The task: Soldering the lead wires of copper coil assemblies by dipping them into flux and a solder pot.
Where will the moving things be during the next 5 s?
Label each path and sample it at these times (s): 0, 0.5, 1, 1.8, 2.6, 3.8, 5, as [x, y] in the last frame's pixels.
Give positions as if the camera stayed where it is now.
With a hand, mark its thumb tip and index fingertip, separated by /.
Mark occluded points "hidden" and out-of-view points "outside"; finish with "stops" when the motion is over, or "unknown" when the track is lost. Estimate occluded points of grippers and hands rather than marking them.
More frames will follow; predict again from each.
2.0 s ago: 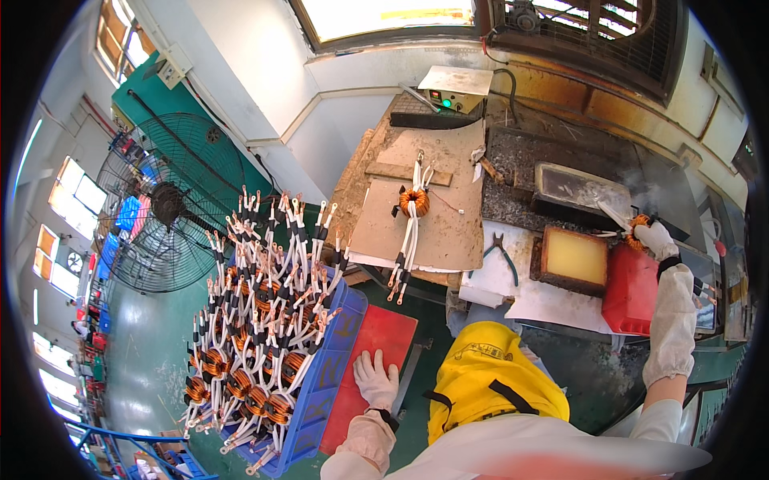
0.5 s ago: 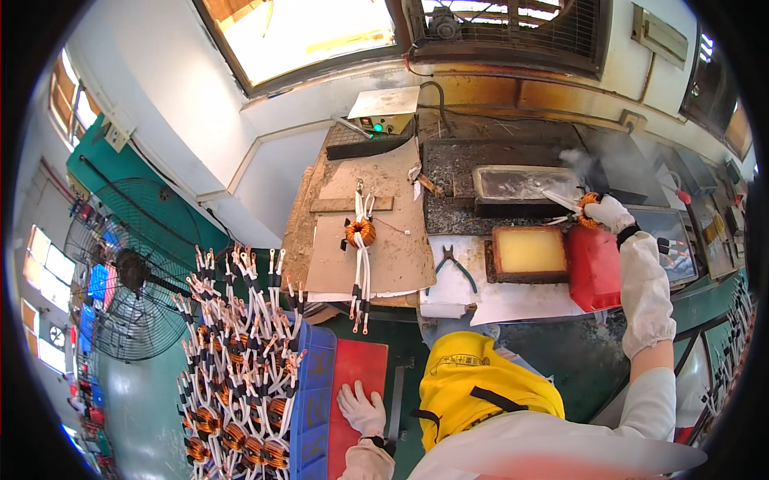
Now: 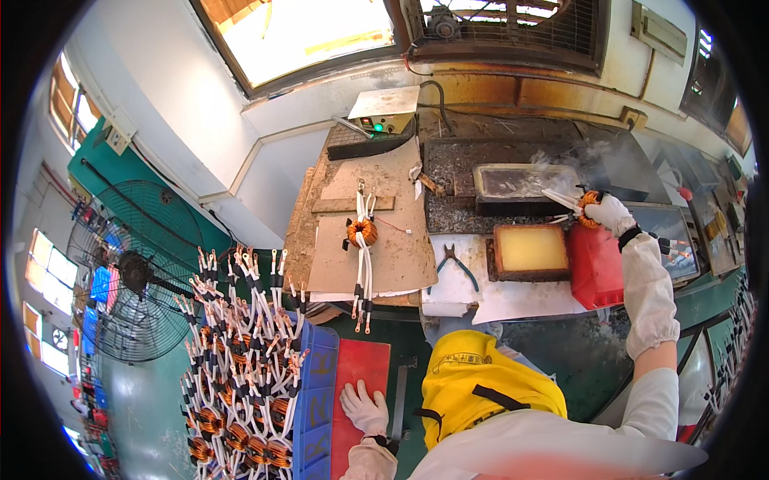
right hand: [587, 208]/[596, 211] [585, 213]/[595, 209] [588, 217]/[594, 212] [596, 223]/[600, 219] [588, 208]/[599, 208] [586, 205]/[591, 204] [588, 212]/[596, 208]

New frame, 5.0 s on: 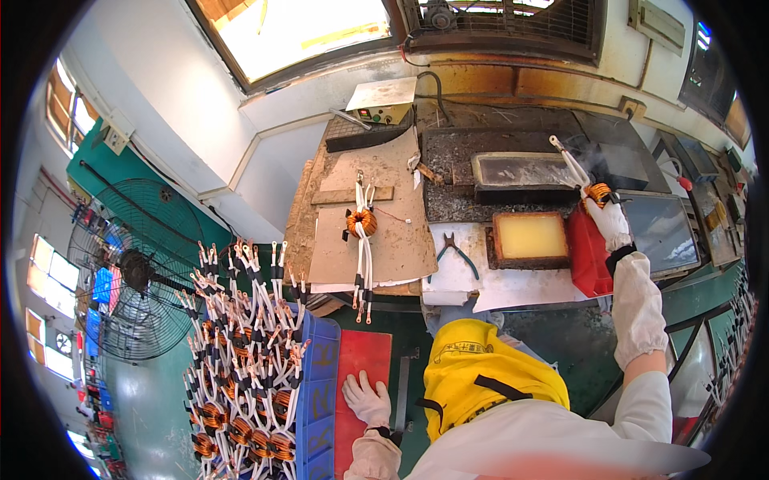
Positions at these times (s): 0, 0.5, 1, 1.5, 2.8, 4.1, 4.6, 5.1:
copper coil with white lead wires: [598, 197] [599, 199] [598, 198] [587, 170] [390, 220] [407, 219] [396, 230] [399, 228]
left hand: [377, 384]/[361, 374] [377, 384]/[361, 374] [378, 383]/[361, 373] [388, 365]/[377, 357] [409, 229]/[379, 226] [408, 235]/[387, 221] [403, 252]/[379, 242] [406, 250]/[393, 247]
right hand: [589, 200]/[596, 196] [589, 201]/[601, 199] [588, 197]/[599, 197] [600, 158]/[581, 173] [579, 230]/[570, 233] [602, 241]/[595, 246] stops

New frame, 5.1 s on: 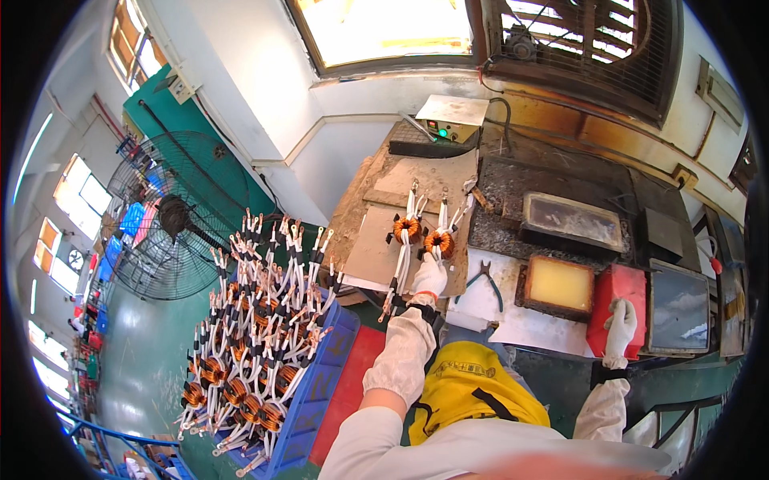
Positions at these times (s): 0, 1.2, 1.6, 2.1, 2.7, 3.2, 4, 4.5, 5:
copper coil with white lead wires: [439, 244] [438, 244] [438, 244] [438, 244] [438, 244] [438, 244] [395, 231] stops
copper coil with white lead wires: [407, 229] [407, 229] [407, 229] [405, 232] [383, 224] [368, 226] stops
left hand: [440, 266]/[428, 260] [426, 331]/[422, 320] [400, 323]/[394, 312] [407, 255]/[400, 251] [390, 239]/[386, 245] [417, 247]/[403, 251] [393, 245]/[402, 253] [399, 256]/[386, 254] [396, 313]/[397, 305]

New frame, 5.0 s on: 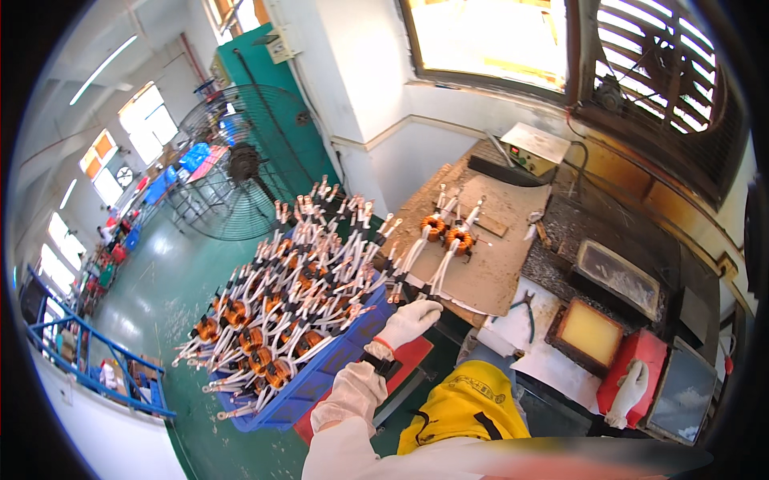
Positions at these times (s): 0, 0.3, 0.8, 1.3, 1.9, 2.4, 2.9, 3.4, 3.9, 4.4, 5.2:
copper coil with white lead wires: [207, 328] [207, 328] [207, 328] [207, 328] [209, 331] [207, 336] [204, 332] [290, 321] [515, 339] [524, 334] [527, 347]
left hand: [436, 314]/[439, 308] [394, 337]/[394, 329] [303, 358]/[300, 349] [265, 336]/[259, 328] [215, 324]/[196, 321] [210, 322]/[198, 330] [204, 322]/[193, 326] [307, 315]/[291, 301] [519, 348]/[529, 331] [533, 345]/[539, 330] [538, 356]/[541, 342]
right hand: [639, 363]/[633, 361] [642, 353]/[637, 350] [639, 350]/[644, 336] [644, 342]/[639, 341] [639, 324]/[634, 326] [611, 334]/[605, 339] [612, 329]/[606, 330] [546, 328]/[536, 319] [589, 308]/[591, 290] outside/[533, 478] outside

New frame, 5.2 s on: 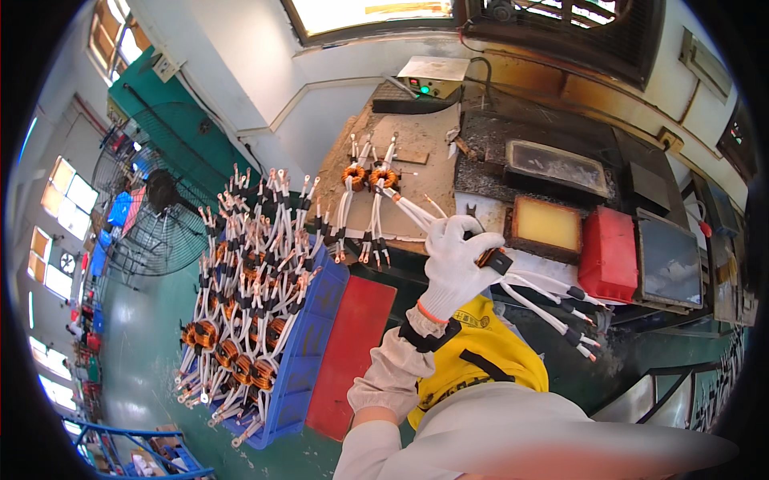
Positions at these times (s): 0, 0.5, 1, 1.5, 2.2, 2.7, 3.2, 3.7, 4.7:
copper coil with white lead wires: [481, 252] [483, 251] [488, 266] [505, 302] [509, 310] [504, 322] [508, 326] [529, 318] [623, 255]
left hand: [498, 259]/[495, 244] [500, 255]/[498, 237] [506, 262]/[503, 234] [514, 292]/[520, 269] [467, 307]/[465, 296] [472, 312]/[471, 295] [449, 302]/[456, 282] [435, 283]/[452, 278] [577, 287]/[580, 264]
right hand: [559, 425]/[555, 428] [548, 432]/[543, 431] [638, 295]/[633, 289] [494, 303]/[508, 275] [502, 324]/[513, 295] [498, 336]/[506, 307] [499, 335]/[509, 304] [523, 329]/[536, 298] [614, 270]/[628, 248]

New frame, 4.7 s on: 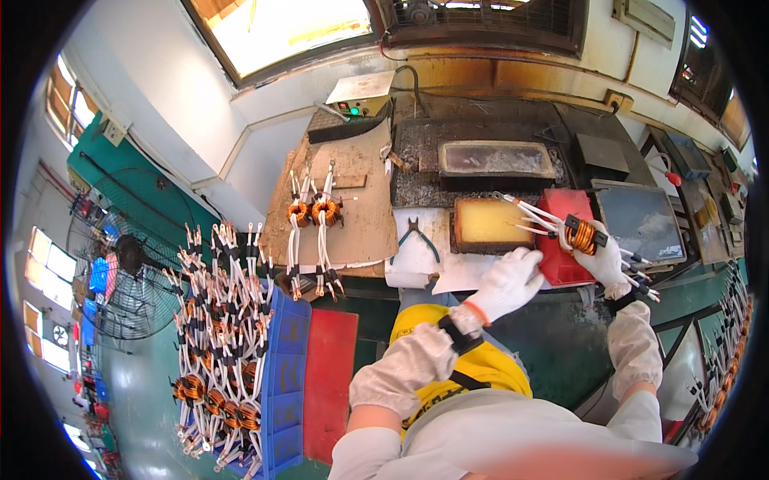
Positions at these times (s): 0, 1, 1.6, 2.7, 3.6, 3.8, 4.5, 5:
copper coil with white lead wires: [582, 234] [573, 226] [573, 225] [566, 200] [560, 187] stops
left hand: [537, 278]/[536, 253] [544, 227]/[543, 214] [544, 228]/[543, 212] [345, 337]/[331, 328] stops
right hand: [577, 250]/[588, 224] [572, 241]/[578, 217] [572, 240]/[580, 215] [564, 209]/[574, 197] [555, 192]/[573, 186] [554, 188]/[573, 182] [552, 190]/[574, 184] [559, 191]/[574, 181]

